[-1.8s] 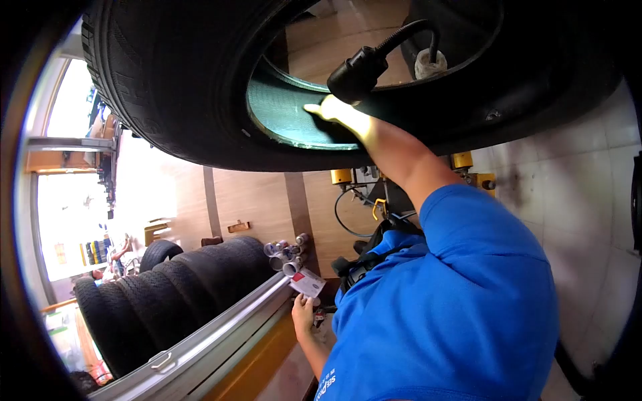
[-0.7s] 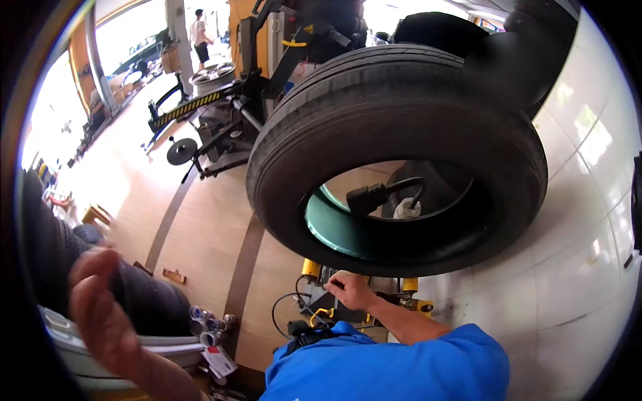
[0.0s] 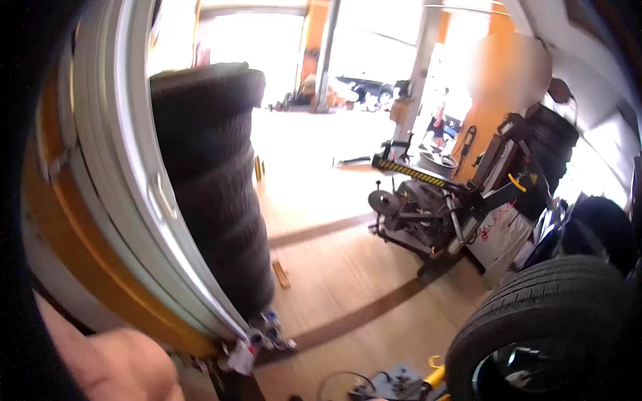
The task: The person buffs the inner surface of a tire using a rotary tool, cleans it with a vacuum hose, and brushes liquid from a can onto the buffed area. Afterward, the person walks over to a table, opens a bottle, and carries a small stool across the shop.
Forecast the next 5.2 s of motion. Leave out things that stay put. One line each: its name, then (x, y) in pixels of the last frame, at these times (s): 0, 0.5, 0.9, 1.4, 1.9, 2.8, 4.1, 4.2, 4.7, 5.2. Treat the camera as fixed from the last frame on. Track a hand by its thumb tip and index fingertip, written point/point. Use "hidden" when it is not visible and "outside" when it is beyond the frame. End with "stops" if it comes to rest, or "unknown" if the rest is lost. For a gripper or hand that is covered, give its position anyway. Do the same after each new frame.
small metal can with pale blue label: (289, 345) (289, 345) (289, 345) (289, 345) (301, 348) (391, 391) (446, 395) (448, 392) (446, 384) (445, 384)
metal screw cap with brush applicator: hidden (291, 336) (291, 336) (291, 336) (309, 347) (409, 388) (467, 395) (471, 394) (483, 385) (487, 387)
left hand: outside (171, 279)/(151, 239) (275, 389)/(270, 385) (293, 388)/(285, 380) (291, 389)/(285, 381) outside/(406, 385) outside/(472, 389) outside/(474, 387) (459, 400)/(470, 375) (457, 399)/(467, 375)
right hand: outside (339, 381)/(341, 376) (332, 356)/(338, 362) (300, 342)/(301, 339) (300, 343)/(301, 342) (413, 385)/(419, 388) outside/(488, 390) (482, 400)/(491, 386) (498, 390)/(504, 378) (502, 392)/(508, 378)

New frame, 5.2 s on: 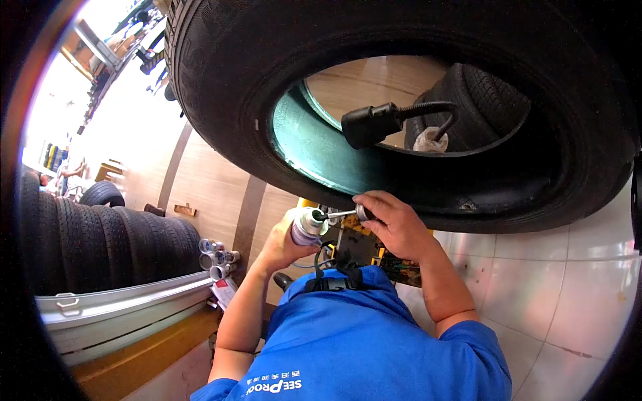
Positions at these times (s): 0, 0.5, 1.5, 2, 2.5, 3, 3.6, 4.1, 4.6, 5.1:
small metal can with pale blue label: (309, 227) (314, 231) (311, 213) (226, 230) (194, 259) (203, 252) (211, 248) (214, 249) stops
metal screw cap with brush applicator: (356, 213) (349, 214) (358, 202) (359, 172) (327, 147) (328, 146) (330, 144) (325, 145) (332, 148) (331, 149)
left hand: (317, 251)/(309, 211) (324, 250)/(317, 219) (323, 237)/(317, 206) (254, 247)/(217, 203) (215, 269)/(183, 242) (224, 262)/(192, 236) (233, 258)/(199, 231) (235, 260)/(203, 233) (239, 261)/(208, 233) (241, 259)/(210, 231)
right hand: (366, 225)/(359, 200) (361, 229)/(349, 203) (368, 212)/(359, 189) (360, 182)/(361, 170) (328, 143)/(332, 143) (334, 134)/(333, 140) (334, 130)/(335, 136) (330, 134)/(333, 138) (335, 138)/(338, 141) (332, 140)/(336, 141)

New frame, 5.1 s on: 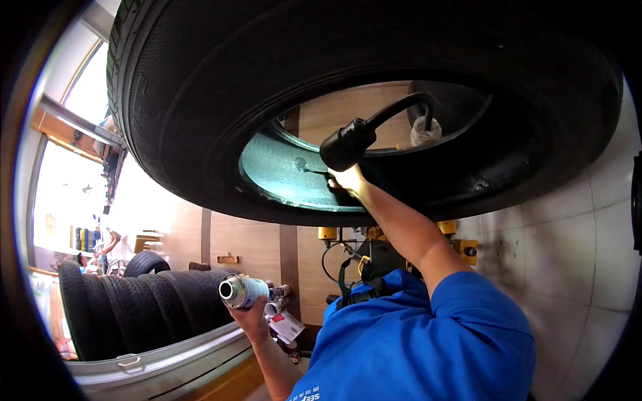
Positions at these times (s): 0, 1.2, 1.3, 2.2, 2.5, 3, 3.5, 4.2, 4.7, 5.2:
small metal can with pale blue label: (245, 291) (249, 290) (249, 290) (254, 290) (254, 290) (256, 288) (258, 287) stops
metal screw cap with brush applicator: (328, 174) (317, 172) (321, 167) (318, 167) (316, 173) (320, 173) (315, 170) (315, 172) (319, 171) (313, 167)
left hand: (265, 296)/(235, 278) (269, 296)/(239, 278) (268, 297)/(237, 280) (274, 296)/(244, 278) (273, 295)/(242, 278) (273, 294)/(245, 277) (276, 293)/(248, 276) (281, 293)/(252, 276) stops

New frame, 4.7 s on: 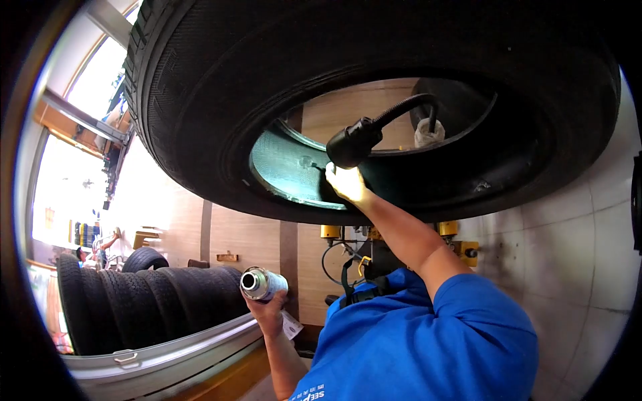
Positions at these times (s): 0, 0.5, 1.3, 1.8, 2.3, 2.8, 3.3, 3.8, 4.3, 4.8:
small metal can with pale blue label: (265, 285) (265, 285) (268, 282) (273, 281) (273, 283) (263, 285) (247, 301) (234, 328) (231, 342) (237, 330)
metal screw cap with brush applicator: (324, 169) (319, 165) (325, 170) (321, 167) (324, 171) (350, 201) (271, 282) (228, 324) (231, 335) (239, 322)
left hand: (285, 290)/(255, 274) (285, 291)/(256, 275) (288, 289)/(258, 271) (292, 289)/(264, 272) (293, 291)/(264, 275) (285, 294)/(257, 274) (259, 308)/(231, 293) (240, 333)/(224, 321) (238, 347)/(223, 337) (244, 335)/(228, 325)
right hand: (327, 168)/(331, 166) (323, 170)/(325, 164) (325, 170)/(330, 168) (325, 170)/(327, 164) (327, 169)/(331, 167) (355, 212)/(359, 192) (277, 287)/(265, 272) (235, 329)/(221, 321) (227, 339)/(235, 332) (240, 328)/(236, 319)

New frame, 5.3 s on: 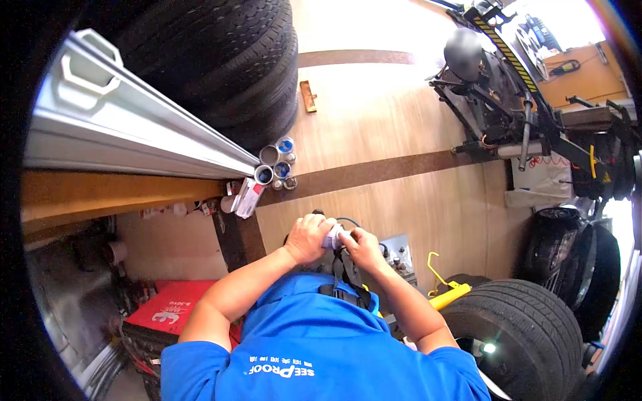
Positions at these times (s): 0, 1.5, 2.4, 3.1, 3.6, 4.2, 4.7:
small metal can with pale blue label: (332, 237) (292, 211) (289, 184) (308, 159) (320, 156) hidden hidden
metal screw cap with brush applicator: (345, 239) (310, 213) (301, 184) (309, 158) (321, 154) hidden hidden
left hand: (326, 240)/(334, 221) (303, 217)/(310, 193) (301, 222)/(295, 191) (277, 236)/(272, 222) (295, 213)/(297, 205) (329, 127)/(322, 127) (375, 40)/(370, 41)
right hand: (340, 235)/(347, 235) (321, 210)/(325, 210) (306, 205)/(313, 200) (307, 172)/(307, 170) (343, 229)/(347, 236) (394, 170)/(389, 178) (413, 107)/(406, 113)

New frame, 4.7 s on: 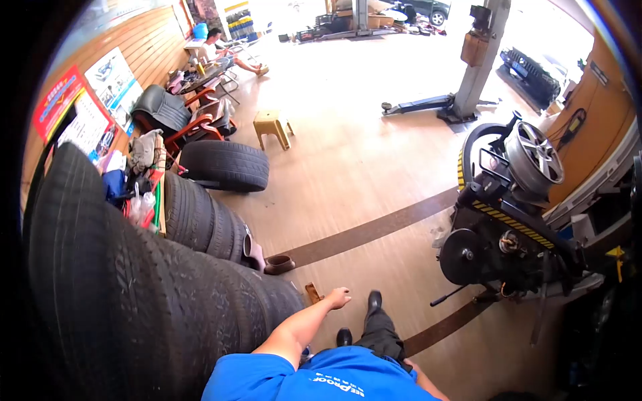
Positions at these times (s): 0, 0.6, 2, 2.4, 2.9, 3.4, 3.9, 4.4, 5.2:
left hand: (352, 297)/(350, 290) (323, 264)/(316, 264) (318, 97)/(315, 101) (298, 83)/(296, 87) (291, 73)/(289, 77) (275, 68)/(273, 72) (248, 79)/(247, 84) (207, 84)/(202, 86) (204, 87)/(200, 89)
right hand: (401, 358)/(397, 357) (392, 212)/(392, 214) (367, 79)/(371, 84) (352, 71)/(356, 76) (335, 62)/(339, 65) (302, 50)/(304, 52) (277, 57)/(280, 58) (252, 82)/(253, 82) (229, 95)/(228, 95)

